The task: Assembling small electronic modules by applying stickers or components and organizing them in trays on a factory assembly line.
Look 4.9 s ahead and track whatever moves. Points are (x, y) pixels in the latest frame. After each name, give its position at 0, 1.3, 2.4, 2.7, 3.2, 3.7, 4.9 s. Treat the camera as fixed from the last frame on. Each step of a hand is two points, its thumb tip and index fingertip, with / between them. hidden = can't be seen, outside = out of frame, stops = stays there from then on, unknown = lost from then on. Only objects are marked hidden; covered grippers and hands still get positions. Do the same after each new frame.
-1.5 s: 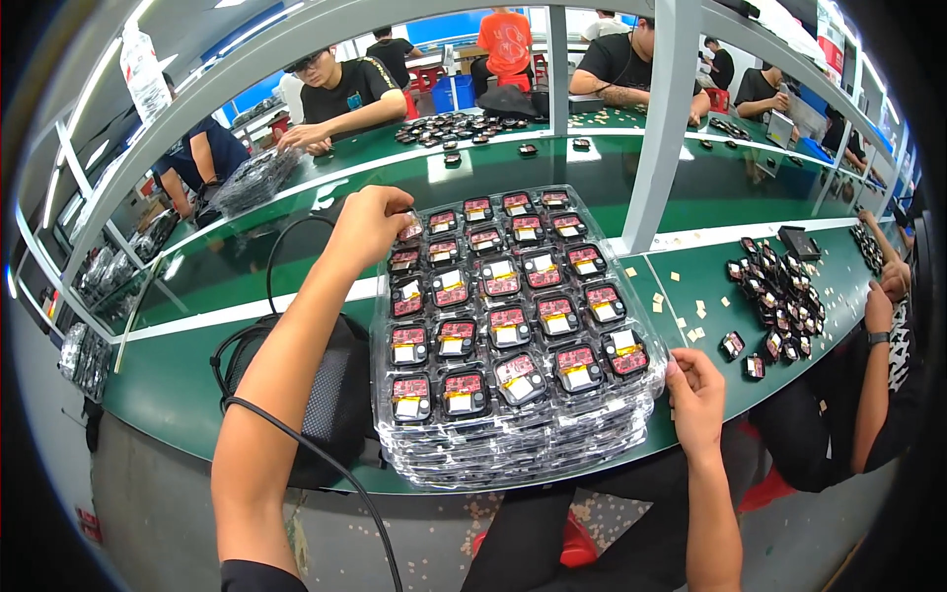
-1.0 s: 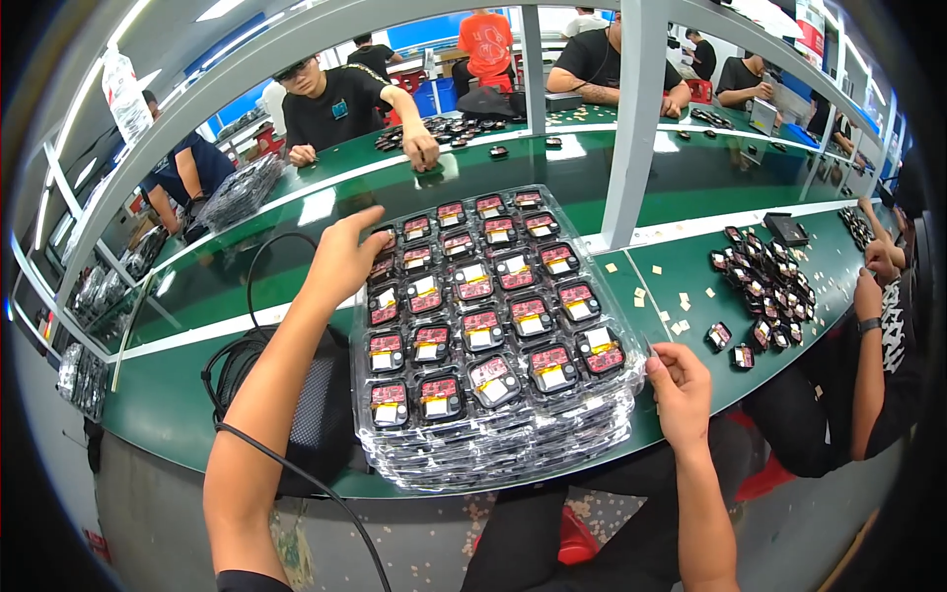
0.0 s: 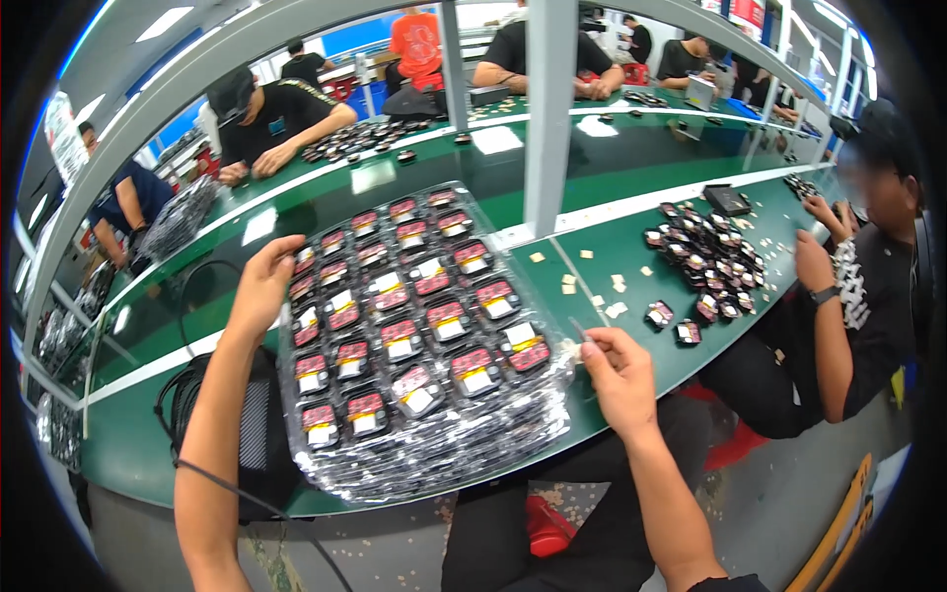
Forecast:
metal tweezers: (580, 330) (569, 336) (648, 313) (647, 351) (585, 500) (550, 500) (532, 506)
black module with red circuit board: (658, 314) (658, 314) (648, 308) (634, 342) (543, 492) (509, 507) (499, 509)
left hand: (291, 260)/(302, 243) outside (588, 560)/(610, 554) (573, 542)/(593, 533) (562, 508)/(544, 489) (542, 525)/(503, 489) (532, 537)/(499, 487)
right hand: (584, 346)/(582, 339) (572, 348)/(572, 343) (643, 322)/(656, 304) (638, 356)/(646, 344) (556, 520)/(562, 503) (532, 533)/(537, 496) (545, 511)/(549, 505)

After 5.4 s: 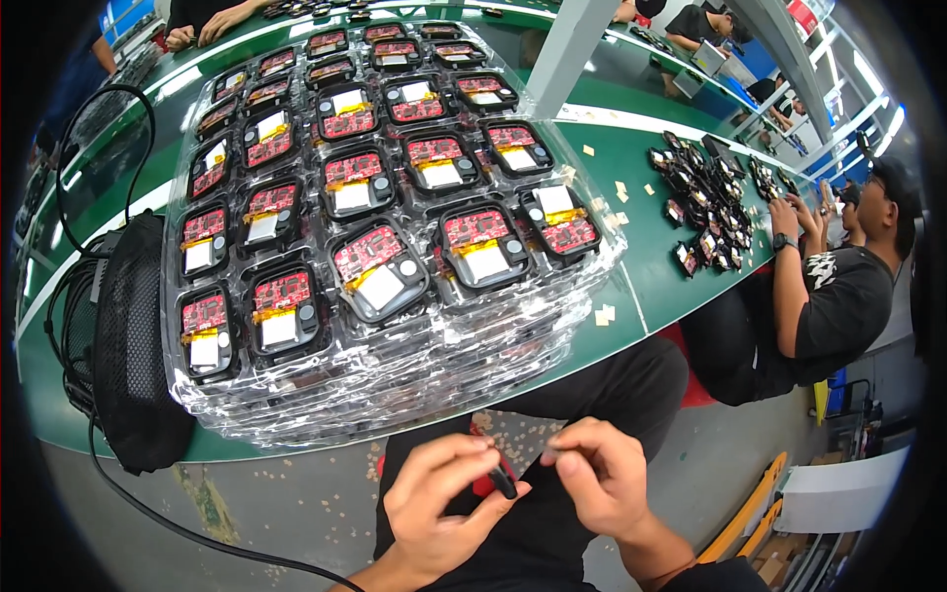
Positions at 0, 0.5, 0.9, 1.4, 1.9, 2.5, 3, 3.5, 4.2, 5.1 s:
metal tweezers: (549, 453) (618, 337) (688, 284) (620, 454) (524, 472) (505, 457) (504, 454) (509, 457) hidden hidden
black module with red circuit board: (500, 480) (612, 313) (600, 294) stops
black module with red circuit board: (687, 259) (687, 259) (687, 260) (577, 424) (484, 468) (487, 472) (488, 466) (494, 468) (539, 494) (593, 225)
left hand: (522, 491)/(486, 448) (541, 501)/(516, 469) (537, 499)/(531, 479) (523, 510)/(497, 437) (498, 501)/(471, 436) (499, 499)/(475, 437) (496, 491)/(474, 432) (501, 491)/(482, 435) (536, 496)/(529, 470) (495, 493)/(488, 465)
right hand: (550, 464)/(551, 443) (611, 341)/(621, 325) (680, 285)/(696, 272) (557, 466)/(615, 427) (515, 484)/(534, 453) (522, 467)/(525, 451) (523, 460)/(526, 451) (522, 462)/(527, 451) (535, 494)/(544, 471) (635, 245)/(647, 218)

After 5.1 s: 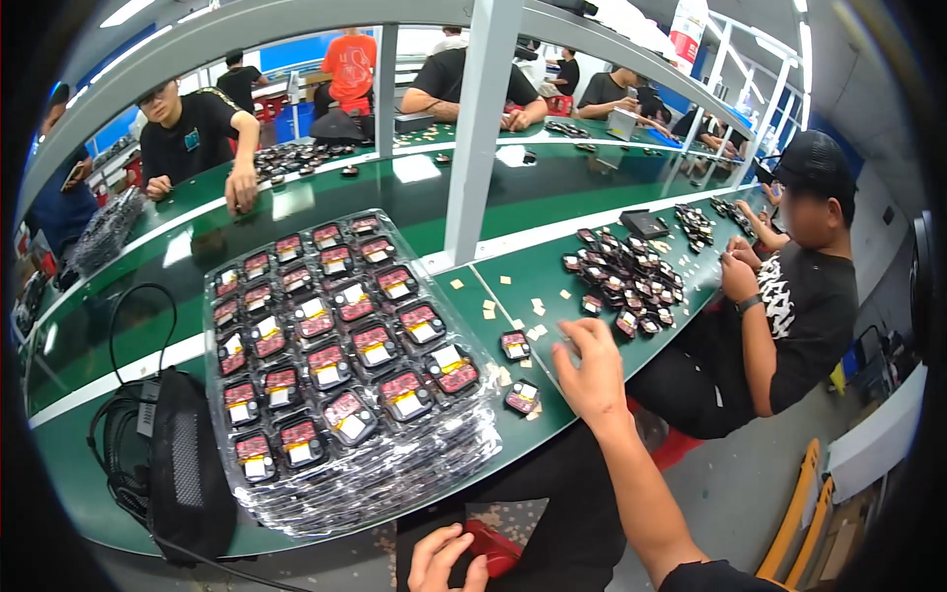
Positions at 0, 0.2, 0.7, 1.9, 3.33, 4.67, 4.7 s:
metal tweezers: hidden (623, 333) (608, 401) (482, 530) (481, 527) (474, 538) (476, 538)
black module with red circuit board: (626, 324) (630, 324) (582, 374) (463, 537) (468, 537) (463, 546) (463, 546)
left hand: (480, 557)/(466, 535) (483, 558)/(471, 536) (492, 557)/(482, 536) (459, 555)/(457, 517) (458, 545)/(461, 516) (449, 542)/(456, 519) (447, 541)/(455, 518)
right hand: (560, 348)/(566, 323) (609, 345)/(631, 324) (579, 388)/(601, 370) (509, 534)/(500, 524) (495, 531)/(497, 522) (490, 547)/(487, 536) (490, 547)/(488, 536)

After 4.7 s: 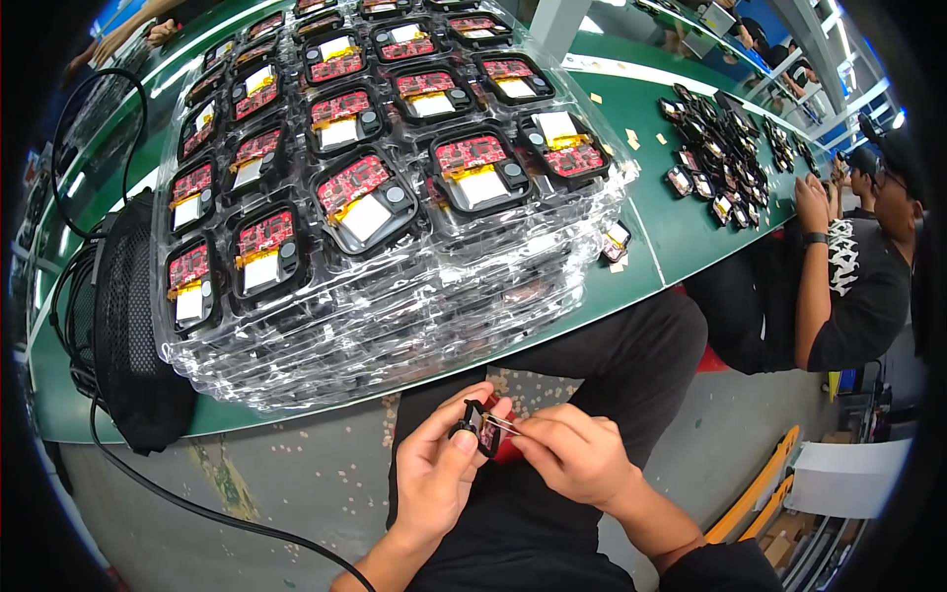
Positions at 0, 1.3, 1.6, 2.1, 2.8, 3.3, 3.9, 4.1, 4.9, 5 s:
metal tweezers: (503, 425) (691, 222) (687, 244) (574, 488) (516, 430) (513, 420) (516, 416) (524, 416) (634, 275) (663, 262)
black module with red circuit board: (481, 429) (608, 217) stops
black module with red circuit board: (678, 182) (678, 182) (676, 224) (522, 458) (496, 445) (494, 434) (496, 434) (497, 434) (633, 242) (631, 244)
left hand: (469, 427)/(480, 391) (519, 455)/(507, 418) (527, 456)/(515, 419) (535, 493)/(523, 414) (513, 476)/(488, 407) (512, 461)/(487, 399) unknown
right hand: (517, 439)/(520, 424) (663, 215)/(678, 195) (665, 235)/(687, 225) (530, 499)/(560, 451) (534, 437)/(532, 416) (528, 427)/(533, 409) (532, 425)/(535, 412) (541, 421)/(542, 407) (640, 280)/(639, 250) (653, 263)/(654, 229)

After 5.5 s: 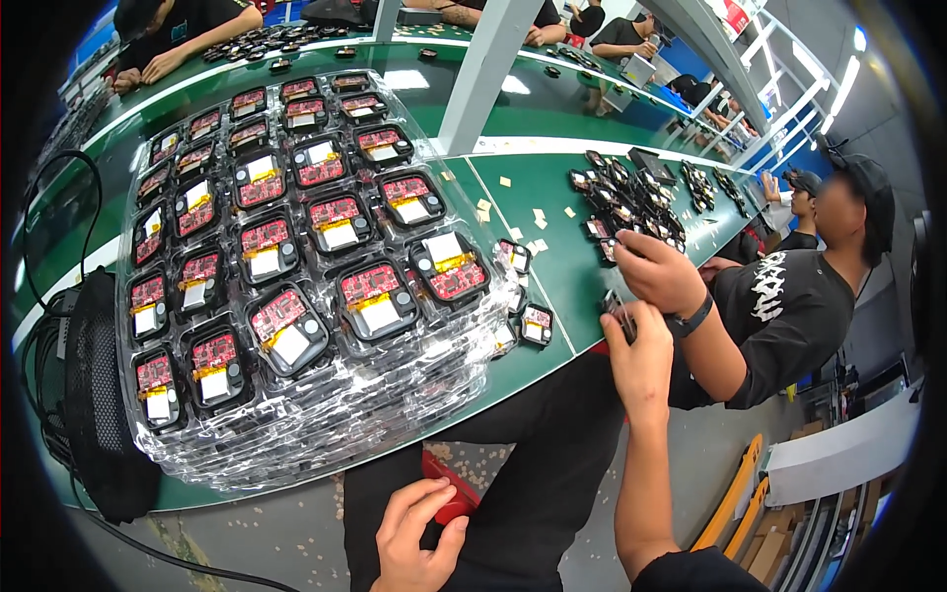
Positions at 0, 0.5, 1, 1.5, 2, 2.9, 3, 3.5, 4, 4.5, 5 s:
metal tweezers: (626, 326) (502, 507) (471, 494) (464, 497) (450, 485) (448, 487) (450, 485) (454, 486) (451, 486) (502, 512) (584, 353)
black module with red circuit board: (614, 308) (454, 496) (412, 492) (414, 493) (417, 498) (423, 500) (423, 499) (421, 500) (425, 499) (457, 521) (574, 335)
left hand: (460, 518)/(450, 490) (460, 535)/(431, 478) (404, 503)/(403, 459) (402, 490)/(401, 461) (421, 516)/(408, 469) (430, 520)/(415, 475) (430, 519)/(417, 475) (432, 519)/(418, 473) (437, 519)/(419, 474) (486, 532)/(454, 510) (479, 536)/(418, 496)
right hand: (609, 319)/(624, 317) (464, 525)/(490, 494) (465, 507)/(473, 482) (460, 506)/(464, 488) (471, 492)/(476, 483) (466, 492)/(471, 484) (466, 492)/(472, 483) (468, 490)/(475, 483) (468, 492)/(471, 483) (480, 533)/(489, 502) (583, 350)/(586, 336)

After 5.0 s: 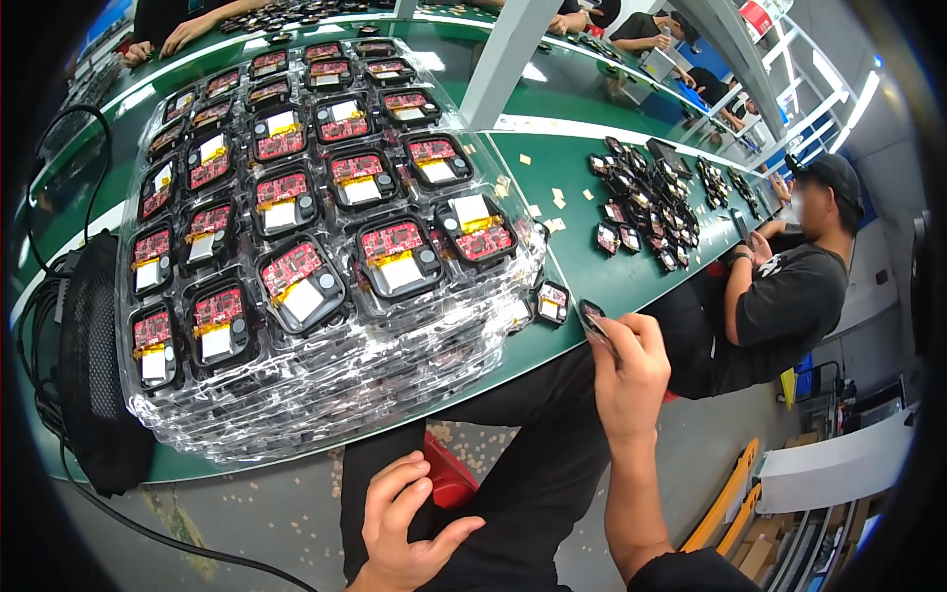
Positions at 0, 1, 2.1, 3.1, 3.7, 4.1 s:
metal tweezers: (599, 337) (611, 297) (445, 476) (440, 472) (522, 370) (567, 305)
black module with red circuit board: (605, 238) (600, 270) (419, 495) (425, 487) (553, 376) (549, 266)
left hand: (484, 520)/(426, 474) (476, 510)/(442, 468) (438, 531)/(406, 463) (452, 515)/(416, 455) (477, 514)/(430, 471) (469, 507)/(428, 460)
right hand: (599, 334)/(603, 320) (599, 289)/(611, 284) (472, 480)/(462, 462) (468, 477)/(460, 464) (555, 400)/(561, 385) (576, 301)/(567, 275)

